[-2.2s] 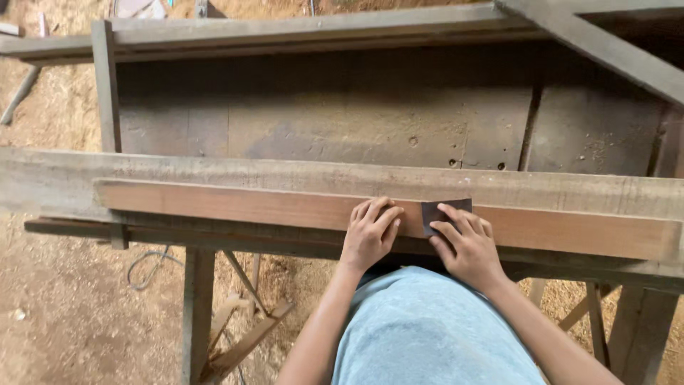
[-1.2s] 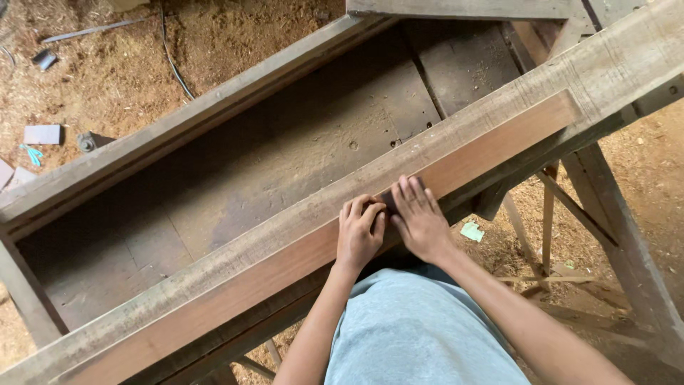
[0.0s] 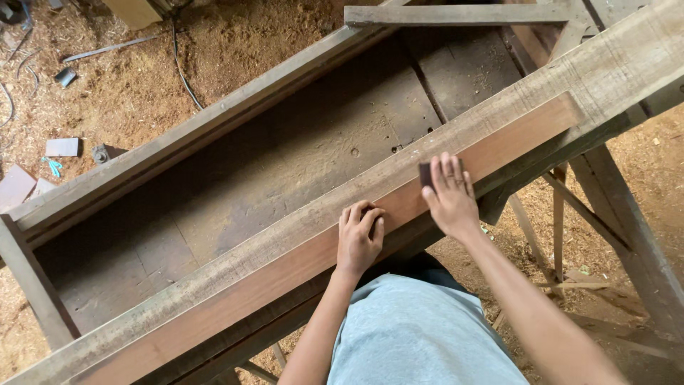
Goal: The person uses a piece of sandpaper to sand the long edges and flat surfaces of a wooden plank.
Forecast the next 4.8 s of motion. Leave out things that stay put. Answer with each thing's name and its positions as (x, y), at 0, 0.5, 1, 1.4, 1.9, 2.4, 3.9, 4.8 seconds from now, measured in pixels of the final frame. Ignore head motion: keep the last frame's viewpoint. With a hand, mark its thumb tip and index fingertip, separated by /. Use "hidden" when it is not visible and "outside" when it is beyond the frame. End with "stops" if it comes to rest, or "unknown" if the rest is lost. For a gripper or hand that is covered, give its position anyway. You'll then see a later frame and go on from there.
dark piece of sandpaper: (439, 174) (417, 195) (476, 151) (487, 139) (468, 162) (531, 126) (554, 130) (564, 96)
left hand: (381, 220)/(382, 213) (387, 218)/(385, 206) (421, 216)/(408, 183) (423, 212)/(400, 183) (433, 199)/(416, 173) (490, 182)/(477, 147) (484, 174)/(477, 145) (482, 171)/(478, 142)
right hand: (411, 184)/(427, 146) (398, 200)/(410, 155) (443, 168)/(459, 127) (457, 162)/(465, 121) (459, 180)/(458, 136) (500, 143)/(510, 108) (526, 145)/(540, 101) (529, 101)/(550, 71)

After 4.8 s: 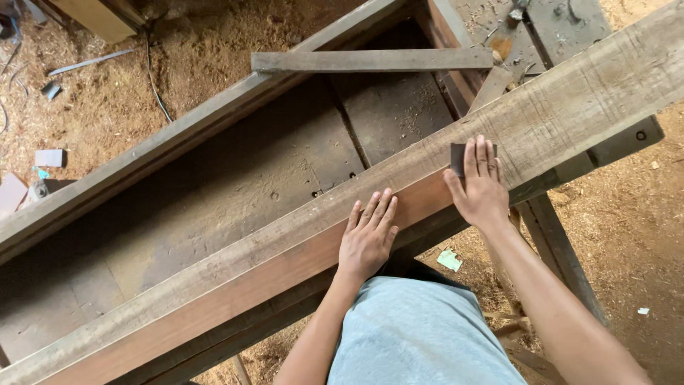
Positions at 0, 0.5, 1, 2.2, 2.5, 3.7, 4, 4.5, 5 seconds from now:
dark piece of sandpaper: (472, 159) (422, 199) (443, 179) (414, 198) (416, 191) (425, 213) (413, 221) (422, 202) (403, 206)
left hand: (395, 227)/(393, 197) (397, 229)/(393, 197) (396, 228)/(391, 196) (378, 234)/(364, 203) (374, 233)/(366, 203) (374, 232)/(366, 203) (372, 231)/(366, 203) (355, 239)/(339, 210) (334, 259)/(317, 229)
right hand: (432, 165)/(463, 128) (402, 212)/(411, 163) (413, 196)/(430, 165) (377, 222)/(401, 173) (379, 215)/(393, 174) (399, 235)/(409, 186) (391, 244)/(397, 194) (385, 222)/(408, 179) (390, 230)/(394, 189)

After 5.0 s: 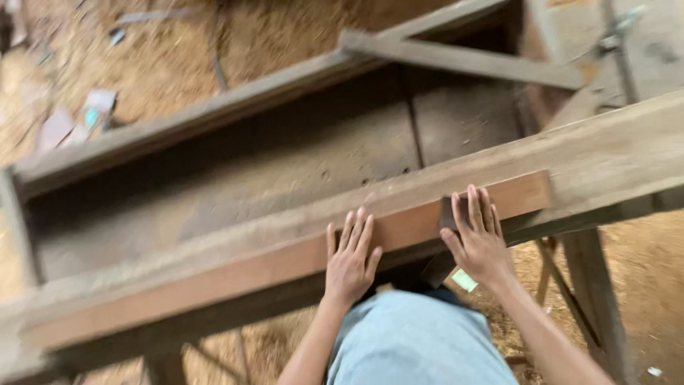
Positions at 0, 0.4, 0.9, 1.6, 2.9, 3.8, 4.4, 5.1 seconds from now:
dark piece of sandpaper: (463, 212) (463, 213) (456, 216) (463, 211) (466, 200) (459, 200) (461, 197) (520, 186)
left hand: (380, 250)/(369, 217) (426, 227)/(424, 198) (408, 214)/(399, 191) (402, 213)/(395, 193) (401, 211)/(393, 192) (405, 211)/(397, 191) (420, 221)/(420, 199) (411, 216)/(410, 198)
right hand: (444, 232)/(457, 193) (461, 205)/(464, 198) (459, 212)/(461, 206) (448, 231)/(451, 205) (446, 211)/(440, 203) (458, 217)/(452, 195) (449, 216)/(448, 199) (490, 195)/(494, 172)

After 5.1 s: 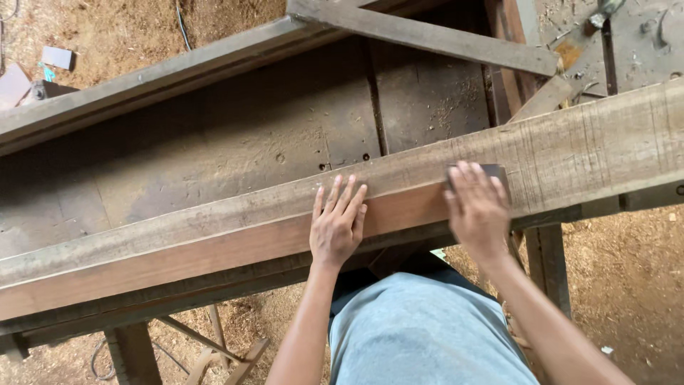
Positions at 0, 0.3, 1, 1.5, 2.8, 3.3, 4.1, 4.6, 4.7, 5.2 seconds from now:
dark piece of sandpaper: (474, 181) (464, 183) (445, 200) (449, 201) (398, 193) (386, 201) (370, 205) (411, 197) (366, 216) (434, 206)
left hand: (363, 206)/(363, 186) (397, 216)/(388, 181) (412, 232)/(404, 183) (408, 229)/(404, 191) (337, 221)/(326, 189) (341, 221)/(333, 188) (338, 219)/(336, 189) stops
right hand: (444, 189)/(450, 164) (440, 196)/(437, 179) (431, 218)/(429, 185) (421, 226)/(441, 180) (370, 221)/(377, 180) (348, 221)/(366, 177) (348, 222)/(356, 187) (361, 218)/(396, 179) (344, 243)/(359, 192) (387, 223)/(410, 188)

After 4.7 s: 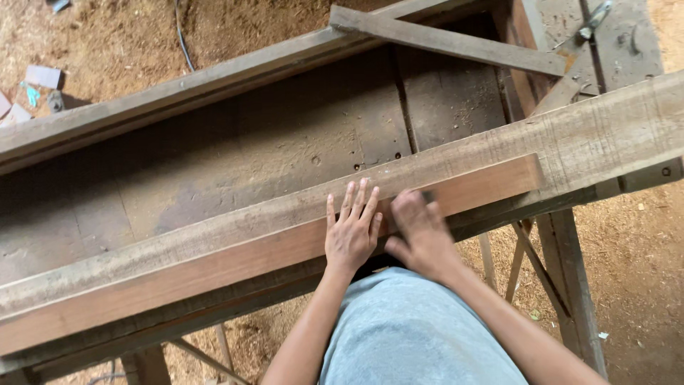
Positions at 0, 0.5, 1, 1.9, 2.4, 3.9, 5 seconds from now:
dark piece of sandpaper: (413, 207) (472, 195) (449, 197) (420, 189) (393, 201) (431, 193) (449, 201)
left hand: (379, 215)/(376, 188) (379, 212)/(376, 186) (372, 211)/(370, 185) (356, 214)/(345, 186) (358, 223)/(348, 194) (367, 225)/(355, 195) (368, 222)/(364, 197)
right hand: (392, 235)/(404, 186) (429, 214)/(446, 181) (426, 231)/(436, 179) (389, 210)/(399, 172) (369, 223)/(374, 186) (395, 220)/(415, 175) (437, 222)/(438, 183)

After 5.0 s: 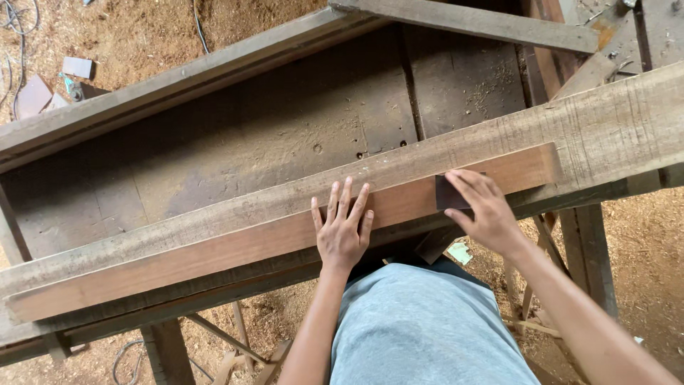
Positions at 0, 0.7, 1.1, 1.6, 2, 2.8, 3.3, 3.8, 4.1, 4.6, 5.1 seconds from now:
dark piece of sandpaper: (456, 191) (441, 209) (442, 210) (404, 213) (369, 219) (364, 221) (382, 218) (362, 216) (360, 206) (403, 189) (359, 195)
left hand: (371, 212)/(366, 185) (371, 212)/(367, 186) (371, 212)/(367, 186) (361, 210)/(360, 184) (333, 222)/(329, 195) (331, 221)/(335, 198) stops
right hand: (443, 213)/(445, 171) (435, 229)/(423, 191) (435, 230)/(424, 192) (404, 233)/(388, 204) (374, 240)/(354, 214) (361, 244)/(348, 210) (371, 240)/(364, 202) (361, 236)/(361, 212) (358, 218)/(356, 205) (381, 190)/(385, 188) (352, 203)/(352, 191)

